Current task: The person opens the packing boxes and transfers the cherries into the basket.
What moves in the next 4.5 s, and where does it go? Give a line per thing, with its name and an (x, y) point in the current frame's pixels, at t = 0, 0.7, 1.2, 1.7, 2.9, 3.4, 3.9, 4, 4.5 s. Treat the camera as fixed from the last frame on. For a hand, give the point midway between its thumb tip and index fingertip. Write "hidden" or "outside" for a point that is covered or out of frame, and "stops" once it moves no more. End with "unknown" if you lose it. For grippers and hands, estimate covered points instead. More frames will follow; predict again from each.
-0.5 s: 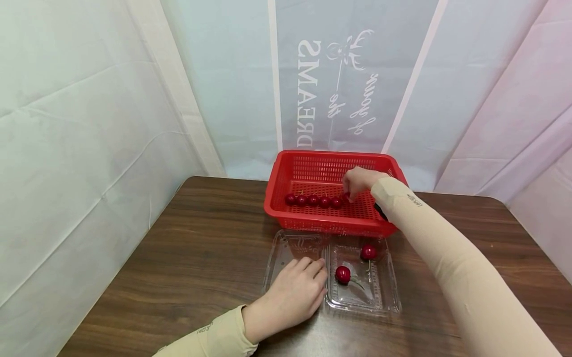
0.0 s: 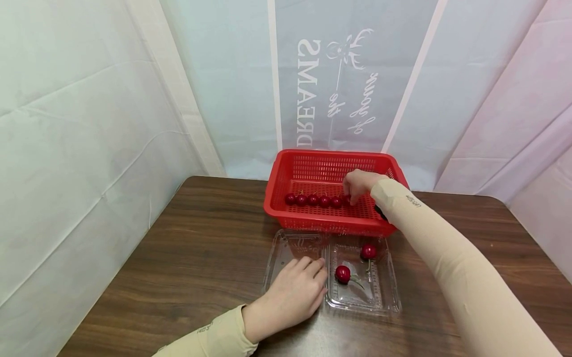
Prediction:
right hand: (352, 200) (352, 202) (349, 199) (351, 193) (358, 200) (357, 209) (358, 221) (359, 224) (360, 237)

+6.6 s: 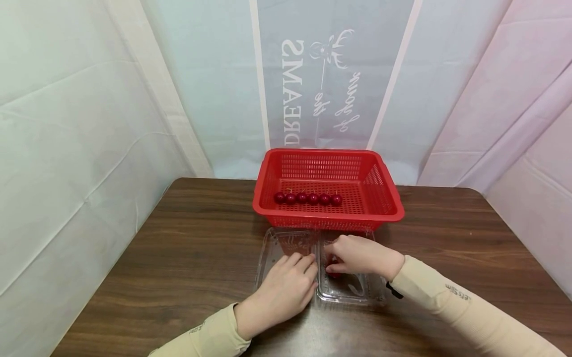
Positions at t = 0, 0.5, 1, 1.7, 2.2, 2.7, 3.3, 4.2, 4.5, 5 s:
dark red cherry: (333, 269) (333, 268) (335, 269) (336, 270) (335, 269) (335, 267) (340, 262) (342, 250) (342, 247) (345, 238)
right hand: (335, 270) (335, 271) (337, 273) (337, 278) (338, 277) (338, 274) (343, 270) (345, 255) (345, 252) (348, 243)

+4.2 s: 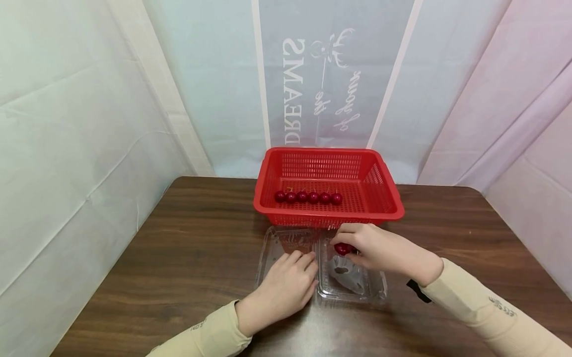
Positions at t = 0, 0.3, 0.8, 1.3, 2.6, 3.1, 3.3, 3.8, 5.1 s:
dark red cherry: (342, 248) (343, 245) (345, 237) (349, 227) (353, 207) (354, 201) (354, 198) (353, 193) (343, 184)
right hand: (345, 253) (345, 250) (349, 242) (352, 234) (356, 212) (357, 205) (357, 203) (356, 198) (347, 188)

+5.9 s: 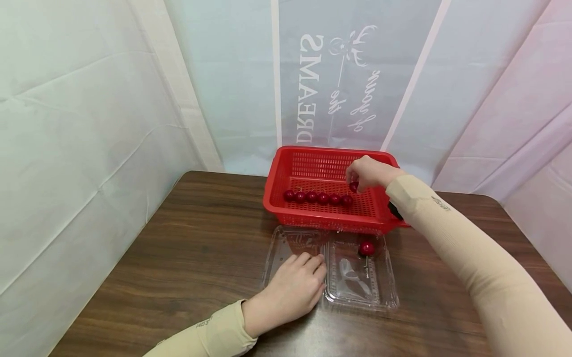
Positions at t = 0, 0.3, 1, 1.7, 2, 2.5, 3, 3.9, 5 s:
dark red cherry: (354, 185) (353, 187) (358, 193) (356, 198) (356, 199) (357, 201) stops
right hand: (357, 189) (357, 189) (363, 192) (361, 198) (361, 200) (362, 201) (359, 199) (356, 191) (354, 208)

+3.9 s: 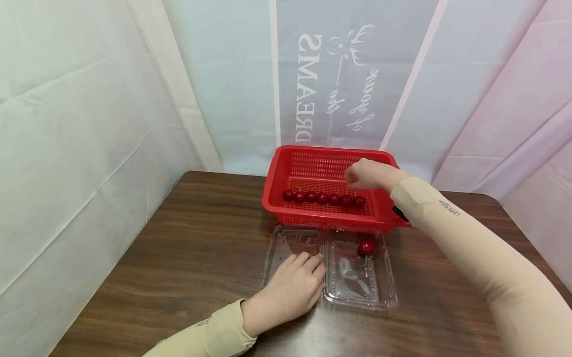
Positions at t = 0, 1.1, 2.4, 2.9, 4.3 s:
right hand: (354, 190) (352, 207) (362, 240) (368, 249) (368, 256)

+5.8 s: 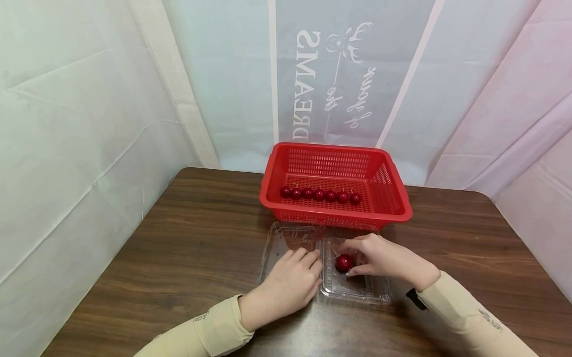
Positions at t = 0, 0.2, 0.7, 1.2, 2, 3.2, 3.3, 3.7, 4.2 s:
dark red cherry: (344, 263) (335, 262) (340, 263) (342, 264) (347, 257) (356, 231) (357, 229) (363, 218) (367, 209)
right hand: (349, 267) (346, 266) (340, 268) (344, 270) (348, 265) (358, 240) (358, 238) (363, 227) (370, 215)

